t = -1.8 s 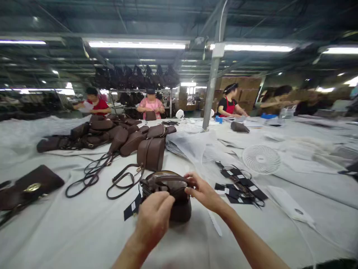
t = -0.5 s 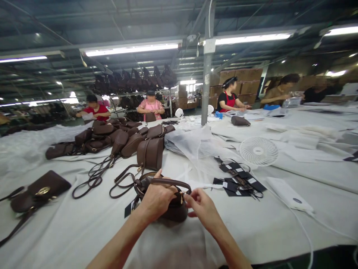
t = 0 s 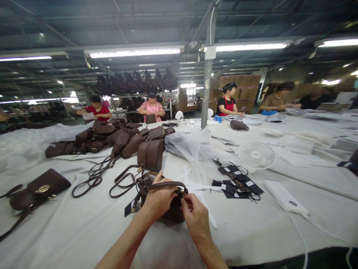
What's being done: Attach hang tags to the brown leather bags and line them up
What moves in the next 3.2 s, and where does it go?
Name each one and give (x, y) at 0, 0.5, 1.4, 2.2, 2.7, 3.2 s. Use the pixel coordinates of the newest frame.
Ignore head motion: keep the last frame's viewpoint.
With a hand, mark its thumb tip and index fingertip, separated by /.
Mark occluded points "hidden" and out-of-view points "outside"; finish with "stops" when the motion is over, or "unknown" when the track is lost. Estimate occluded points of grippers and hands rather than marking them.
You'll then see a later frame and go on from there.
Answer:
brown leather bag with black hang tag: (167, 200) (160, 199) (161, 203) (161, 207) (175, 207) (166, 213)
left hand: (175, 190)/(178, 192) (172, 190)/(173, 192) (182, 192)/(181, 191) (176, 191)/(177, 196) (152, 196)/(147, 197) (158, 207)/(154, 206)
right hand: (182, 198)/(181, 201) (175, 190)/(167, 192) (183, 193)/(185, 184) (174, 197)/(176, 190) (199, 202)/(201, 200) (171, 207)/(167, 189)

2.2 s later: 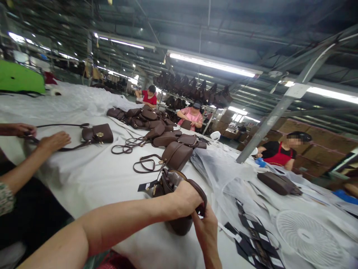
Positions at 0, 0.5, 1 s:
brown leather bag with black hang tag: (175, 203) (189, 213) (182, 212)
left hand: (195, 200)/(195, 205) (175, 189)/(170, 187) (177, 202)/(174, 199)
right hand: (191, 205)/(194, 200) (214, 227)/(215, 227) (186, 211)/(190, 193)

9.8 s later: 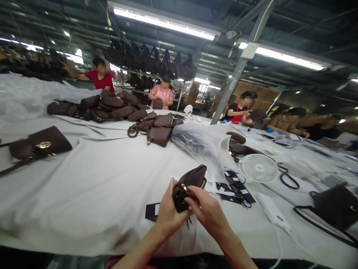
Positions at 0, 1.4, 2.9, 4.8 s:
left hand: (188, 212)/(173, 179) (184, 191)/(189, 187) (179, 182)/(182, 185) unknown
right hand: (190, 197)/(186, 190) (192, 179)/(190, 183) (188, 179)/(190, 185) unknown

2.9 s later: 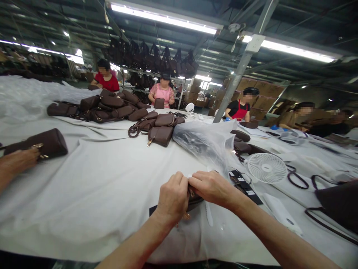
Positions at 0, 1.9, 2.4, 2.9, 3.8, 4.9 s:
brown leather bag with black hang tag: (190, 199) hidden hidden (198, 188) (195, 192) (198, 195)

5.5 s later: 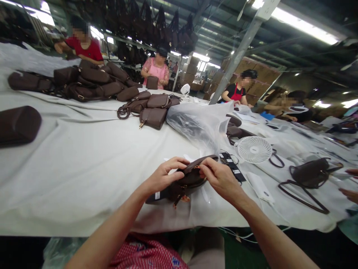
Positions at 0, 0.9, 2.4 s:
left hand: (184, 175)/(190, 173) (183, 175)/(184, 175) (183, 180)/(186, 164)
right hand: (201, 166)/(201, 172) (197, 164)/(198, 172) (188, 166)/(192, 176)

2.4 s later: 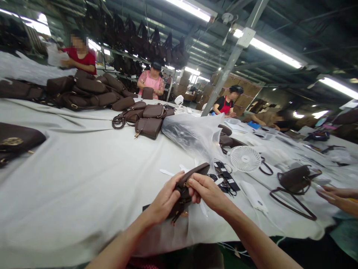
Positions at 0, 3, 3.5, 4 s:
brown leather bag with strap: (149, 127) hidden (150, 152) (146, 179)

